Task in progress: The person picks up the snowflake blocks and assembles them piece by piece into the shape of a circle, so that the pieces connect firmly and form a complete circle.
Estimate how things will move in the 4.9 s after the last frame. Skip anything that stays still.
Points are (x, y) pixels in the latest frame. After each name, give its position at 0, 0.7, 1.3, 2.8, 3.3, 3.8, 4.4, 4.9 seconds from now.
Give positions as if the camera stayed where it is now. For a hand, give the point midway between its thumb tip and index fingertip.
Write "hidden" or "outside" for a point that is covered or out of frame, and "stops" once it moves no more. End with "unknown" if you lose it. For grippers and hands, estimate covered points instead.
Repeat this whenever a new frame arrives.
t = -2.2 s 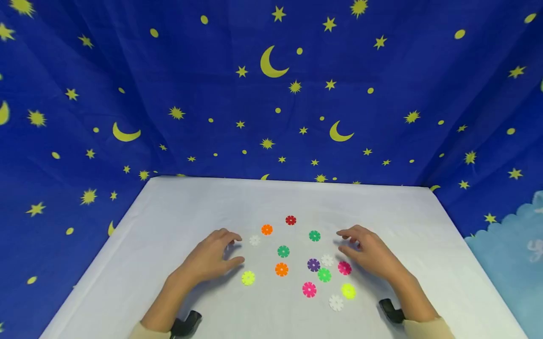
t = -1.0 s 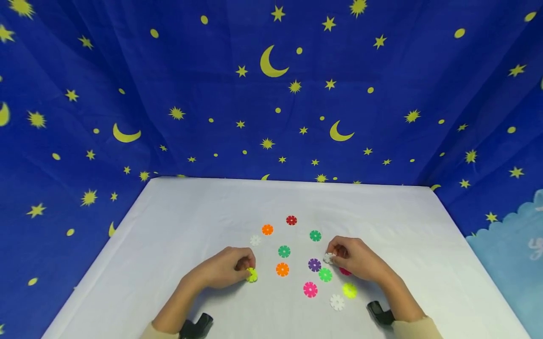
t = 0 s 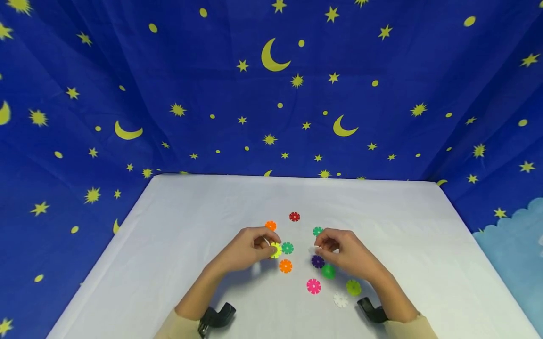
yellow snowflake block: (276, 250) (285, 246) (287, 248) (289, 251) (289, 252) (291, 250) (288, 247) (287, 246)
white snowflake block: (316, 247) (307, 247) (302, 247) stops
left hand: (276, 249) (284, 243) (286, 245) (289, 246) (290, 247) (291, 245) (288, 242) (288, 242)
right hand: (314, 252) (305, 252) (299, 251) (295, 255) (296, 256) (298, 256) (306, 250) (310, 252)

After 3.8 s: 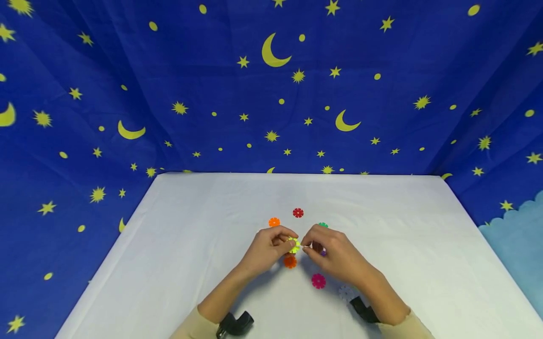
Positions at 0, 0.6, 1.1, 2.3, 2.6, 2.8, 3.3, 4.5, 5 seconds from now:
white snowflake block: (302, 247) (302, 243) (302, 246) (291, 251) (288, 252) (289, 255) (288, 258) (291, 259) (292, 262)
purple snowflake block: (323, 252) (323, 252) (323, 252) (322, 257) (320, 257) (318, 256) (314, 243) (306, 242) (305, 244)
right hand: (301, 251) (310, 246) (313, 248) (317, 259) (316, 258) (314, 256) (313, 245) (305, 244) (305, 247)

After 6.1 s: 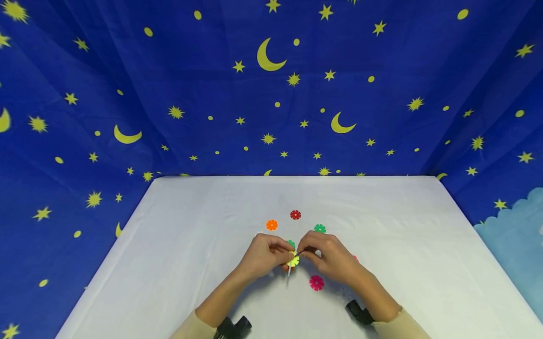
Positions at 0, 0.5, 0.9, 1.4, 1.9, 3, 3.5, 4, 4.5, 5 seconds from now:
pink snowflake block: (316, 282) (316, 282) (316, 282) (316, 282) (316, 283) (315, 256) (314, 244) (312, 243) (310, 245) (310, 248)
right hand: (298, 256) (298, 249) (310, 259) (311, 281) (315, 285) (314, 254) (313, 240) (309, 238) (305, 239) (305, 244)

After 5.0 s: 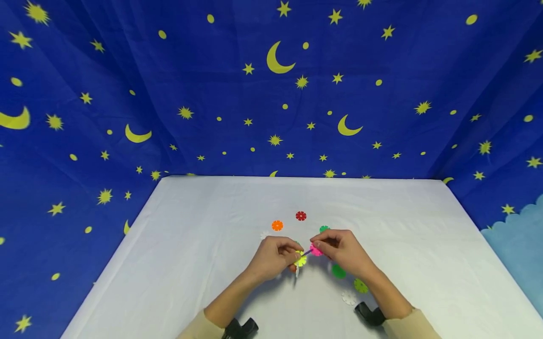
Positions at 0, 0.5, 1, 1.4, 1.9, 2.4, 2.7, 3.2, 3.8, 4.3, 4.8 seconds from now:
yellow snowflake block: (301, 260) (301, 265) (301, 262) (301, 267) stops
white snowflake block: (298, 272) (298, 276) (298, 275) (302, 278) stops
pink snowflake block: (316, 249) (315, 253) (314, 249) (311, 250) (310, 253) (306, 250) stops
light green snowflake block: (339, 271) (339, 271) (339, 271) (339, 271) (339, 271) (339, 271) (339, 271) (339, 270) (339, 273) (336, 268) (332, 250)
right hand: (311, 245) (310, 249) (311, 244) (309, 244) (310, 247) (320, 243) (327, 249) (333, 266) (337, 273) (335, 266) (330, 249)

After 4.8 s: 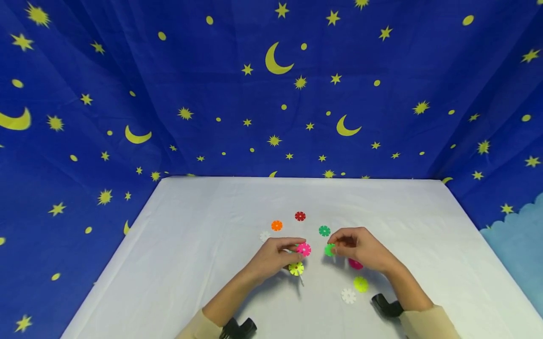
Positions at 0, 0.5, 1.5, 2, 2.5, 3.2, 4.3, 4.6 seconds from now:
light green snowflake block: (330, 250) (323, 246) (316, 250) (316, 252) (316, 248) stops
right hand: (329, 249) (323, 245) (315, 251) (314, 254) (314, 250) (338, 238) (354, 261) (354, 261)

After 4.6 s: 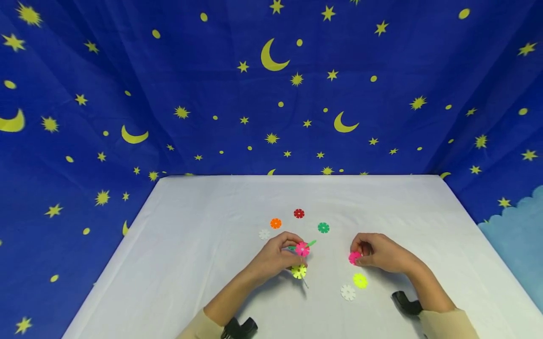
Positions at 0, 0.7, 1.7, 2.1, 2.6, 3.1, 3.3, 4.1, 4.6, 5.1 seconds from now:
pink snowflake block: (355, 257) (347, 248) (327, 239) (322, 241) (321, 244) (319, 246) (318, 245) (313, 247) (312, 244) (309, 243)
right hand: (353, 258) (344, 245) (324, 233) (319, 236) (318, 239) (315, 241) (314, 240) (310, 242) (311, 241) (317, 237)

